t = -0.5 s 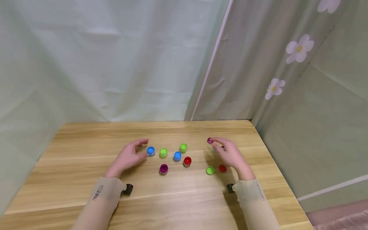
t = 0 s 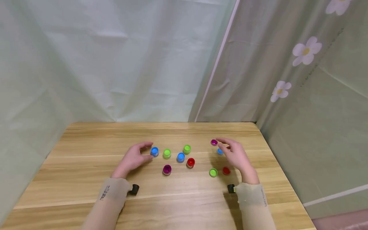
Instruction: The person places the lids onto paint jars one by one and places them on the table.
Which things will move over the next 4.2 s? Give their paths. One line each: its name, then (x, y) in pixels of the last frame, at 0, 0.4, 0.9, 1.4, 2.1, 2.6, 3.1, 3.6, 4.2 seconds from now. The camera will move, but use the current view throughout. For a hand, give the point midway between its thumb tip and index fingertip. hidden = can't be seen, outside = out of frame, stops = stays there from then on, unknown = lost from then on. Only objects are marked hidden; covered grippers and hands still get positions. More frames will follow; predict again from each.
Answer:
blue paint jar: (155, 152) (155, 152) (155, 152) (153, 149) (153, 139) (158, 136) stops
left hand: (146, 150) (148, 150) (149, 151) (148, 148) (150, 140) (153, 135) stops
right hand: (211, 142) (217, 141) (224, 140) (222, 141) (222, 145) (215, 150) (214, 151) (213, 152) (215, 145)

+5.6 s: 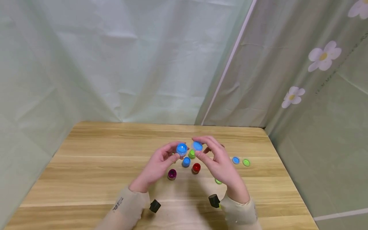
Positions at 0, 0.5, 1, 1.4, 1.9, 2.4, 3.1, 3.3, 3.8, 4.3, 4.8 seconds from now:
blue paint jar: (182, 150) (186, 157) (187, 160) (187, 160) (189, 160) (188, 159) (186, 161) (186, 161) (188, 161) (189, 162) (185, 158)
blue jar lid: (197, 146) (191, 152) (190, 155) (190, 156) (192, 157) (190, 156) (186, 158) (186, 158) (189, 159) (190, 160) (186, 155)
left hand: (177, 150) (183, 156) (182, 158) (183, 158) (185, 160) (183, 159) (182, 158) (182, 159) (183, 161) (183, 162) (180, 158)
right hand: (187, 147) (182, 153) (182, 156) (181, 158) (182, 161) (185, 147) (180, 154) (178, 156) (177, 162) (179, 163) (182, 152)

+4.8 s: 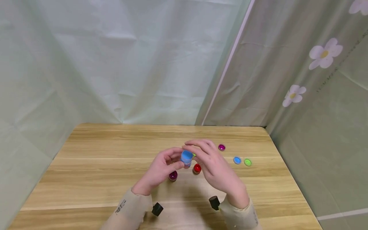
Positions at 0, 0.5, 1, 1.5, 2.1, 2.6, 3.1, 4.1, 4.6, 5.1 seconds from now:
right hand: (183, 153) (180, 157) (178, 163) (179, 156) (177, 162) stops

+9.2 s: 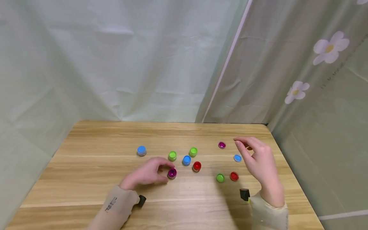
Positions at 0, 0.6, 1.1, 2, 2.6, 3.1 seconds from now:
purple paint jar: (172, 173) (172, 173) (172, 172) (171, 152) stops
left hand: (165, 174) (168, 175) (167, 174) (166, 154) stops
right hand: (230, 143) (232, 142) (231, 143) (220, 143) (214, 145) (215, 146)

